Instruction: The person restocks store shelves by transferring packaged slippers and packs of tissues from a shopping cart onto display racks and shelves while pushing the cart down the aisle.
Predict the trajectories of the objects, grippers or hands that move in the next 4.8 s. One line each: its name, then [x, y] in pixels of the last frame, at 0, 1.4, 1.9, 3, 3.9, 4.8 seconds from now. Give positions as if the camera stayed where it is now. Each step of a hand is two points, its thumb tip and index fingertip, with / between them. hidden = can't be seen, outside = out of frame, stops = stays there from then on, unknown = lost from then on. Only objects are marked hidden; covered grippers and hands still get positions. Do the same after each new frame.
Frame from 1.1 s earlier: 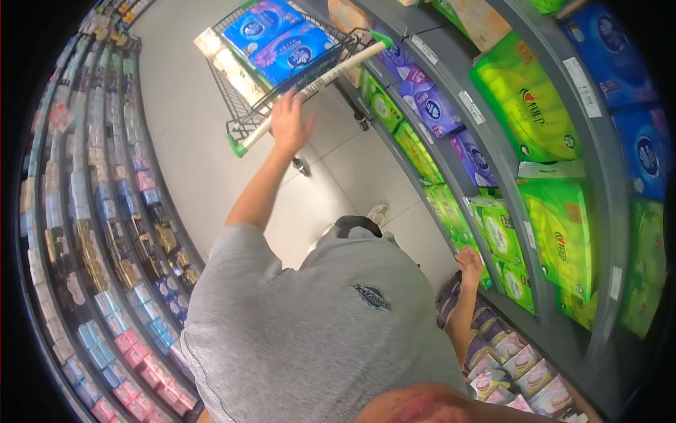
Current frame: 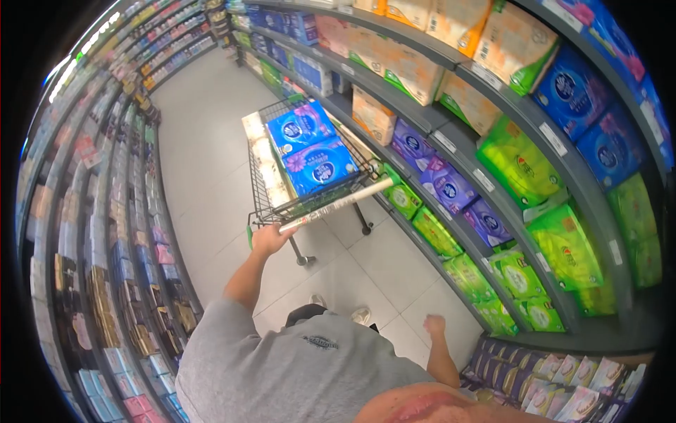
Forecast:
wire shopping cart with green-tipped handle: [308, 169] [236, 201] [224, 180] [216, 122] [226, 119] [226, 119]
blue Vinda tissue pack: [300, 127] [300, 127] [300, 127] [300, 127] [300, 127] [239, 108]
blue Vinda tissue pack: [320, 168] [320, 168] [320, 168] [320, 168] [250, 142] [239, 120]
left hand: [296, 231]/[279, 235] [223, 268]/[220, 275] [208, 237]/[207, 244] [190, 167]/[188, 174] [207, 123]/[207, 129] [205, 104]/[209, 106]
right hand: [426, 315]/[425, 317] [305, 233]/[314, 233] [285, 200]/[293, 202] [249, 132]/[258, 134] [239, 110]/[247, 108] [236, 83]/[241, 84]

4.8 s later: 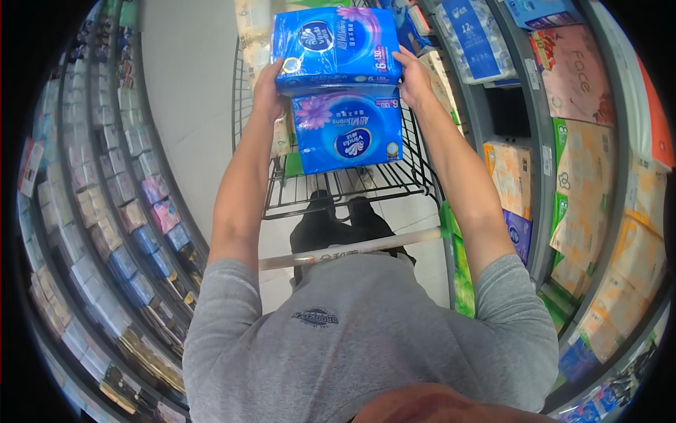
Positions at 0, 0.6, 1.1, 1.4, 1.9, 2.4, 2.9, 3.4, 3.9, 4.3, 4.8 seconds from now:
blue Vinda tissue pack: [336, 48] [483, 104] [472, 330] [478, 359] [516, 398] [549, 397] [566, 381] [577, 359] [583, 352] stops
left hand: [278, 61]/[285, 58] [386, 106]/[407, 91] [519, 321]/[514, 318] [525, 346]/[520, 342] [523, 391]/[535, 391] [548, 399]/[560, 391] [560, 378]/[574, 380] [574, 365]/[586, 355] [577, 355]/[587, 355] [559, 371]/[565, 373] [409, 329]/[404, 326]
right hand: [395, 53]/[395, 47] [583, 209]/[575, 185] [494, 374]/[496, 355] [473, 401]/[482, 385] outside/[506, 415] [527, 413]/[537, 415] [553, 383]/[557, 385] [564, 374]/[569, 371] [570, 366]/[571, 362] [555, 383]/[558, 384] [447, 335]/[443, 335]

